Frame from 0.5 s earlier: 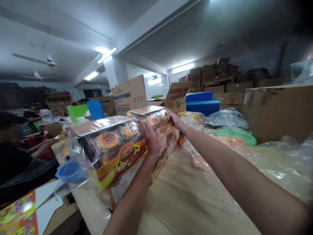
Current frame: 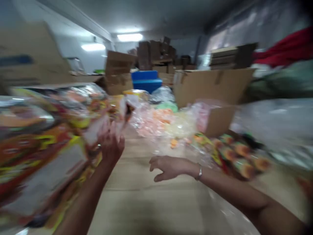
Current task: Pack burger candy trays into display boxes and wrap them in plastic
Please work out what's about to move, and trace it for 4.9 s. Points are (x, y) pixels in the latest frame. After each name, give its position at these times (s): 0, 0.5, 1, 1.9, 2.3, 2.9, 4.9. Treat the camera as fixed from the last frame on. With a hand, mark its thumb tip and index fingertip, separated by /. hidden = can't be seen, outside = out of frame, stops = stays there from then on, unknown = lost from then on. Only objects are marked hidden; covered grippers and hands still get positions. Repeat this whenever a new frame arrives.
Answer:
yellow burger candy display box: (236, 151) (236, 151) (242, 154) (219, 182) (228, 184) (238, 196) (238, 196)
clear plastic wrapping bag: (223, 202) (233, 204) (155, 184) outside outside outside outside
left hand: (125, 136)/(117, 124) (251, 203)/(241, 174) (160, 174)/(160, 173) (193, 224)/(186, 224) outside outside outside
right hand: (154, 178)/(149, 170) (311, 174)/(301, 171) (274, 146)/(265, 149) (252, 160)/(245, 153) (259, 192)/(239, 181) outside unknown

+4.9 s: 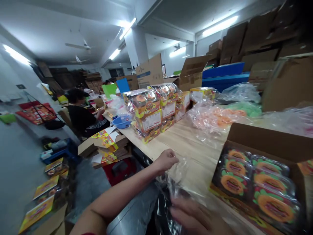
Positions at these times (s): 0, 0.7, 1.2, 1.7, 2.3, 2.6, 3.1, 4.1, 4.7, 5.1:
clear plastic wrapping bag: (176, 193) (186, 182) (183, 172) (198, 182) (248, 202) (251, 234) (235, 219) outside outside outside
left hand: (179, 160)/(174, 158) (155, 143)/(152, 131) (181, 150)/(178, 151) (194, 162)/(181, 165) (231, 180)/(224, 187) (214, 183)/(207, 189) (219, 184)/(220, 193) (200, 220)/(196, 219) (204, 216)/(201, 225) (204, 203)/(197, 201)
right hand: (180, 225)/(169, 192) (189, 188)/(182, 189) (215, 159)/(202, 163) (223, 165)/(216, 158) (265, 205)/(258, 198) outside outside outside outside outside

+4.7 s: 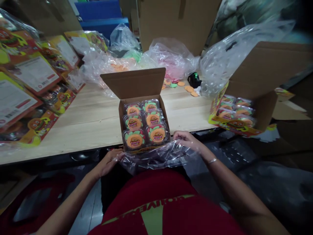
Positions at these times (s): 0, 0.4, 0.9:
clear plastic wrapping bag: (154, 157) (146, 153) (143, 138)
left hand: (124, 153)/(128, 160) (116, 146)/(114, 150) (119, 113)/(118, 118)
right hand: (174, 142)/(175, 142) (174, 130)/(175, 134) (162, 101)/(161, 105)

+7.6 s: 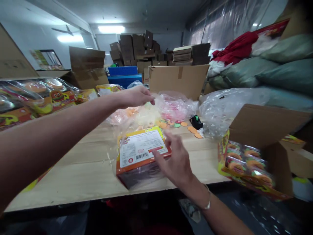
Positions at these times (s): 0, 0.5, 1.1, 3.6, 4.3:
yellow burger candy display box: (143, 155) (142, 154) (134, 156) stops
clear plastic wrapping bag: (141, 147) (143, 144) (139, 140) (138, 144) (141, 137)
left hand: (152, 99)/(150, 101) (121, 133)/(123, 132) (109, 111)/(108, 114) (106, 98)/(106, 102) (101, 93)/(101, 98)
right hand: (156, 148)/(162, 133) (162, 119)/(165, 118) (162, 101)/(159, 99) (223, 215)/(230, 209) (173, 94)/(177, 99)

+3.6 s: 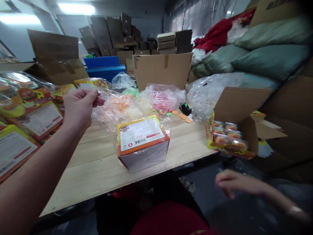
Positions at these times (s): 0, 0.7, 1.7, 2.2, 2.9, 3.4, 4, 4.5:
yellow burger candy display box: (143, 142) (143, 142) (143, 142) (141, 134) (139, 137) (138, 138) (142, 135) (145, 133)
clear plastic wrapping bag: (138, 134) (142, 127) (137, 125) (138, 132) (136, 138) (136, 139) (137, 136) (139, 134)
left hand: (99, 91)/(99, 95) (93, 84)/(94, 90) (101, 91)/(104, 90) (104, 97)/(101, 100) (122, 157)/(129, 155) (124, 166)/(127, 170) (149, 122)/(147, 114) (152, 124)/(153, 112)
right hand: (217, 176)/(222, 171) (168, 82)/(171, 87) (147, 154)/(144, 154) (139, 140)/(142, 138) (139, 135)/(143, 135) (141, 134)/(141, 134) (143, 129)/(144, 131) (156, 134)/(152, 127)

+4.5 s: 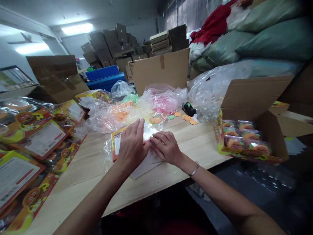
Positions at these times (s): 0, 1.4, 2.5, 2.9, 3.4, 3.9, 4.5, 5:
yellow burger candy display box: (138, 149) (132, 147) (132, 147) (131, 150) (134, 150) (133, 150) (135, 150) (136, 150)
left hand: (146, 137)/(146, 123) (158, 141)/(155, 139) (106, 165)/(77, 162) (90, 169)/(89, 173) (92, 171)/(91, 175) (103, 173)/(105, 173) (110, 172)/(110, 172) (115, 176)/(108, 167)
right hand: (154, 148)/(148, 140) (163, 148)/(161, 154) (169, 149)/(164, 147) (135, 159)/(129, 151) stops

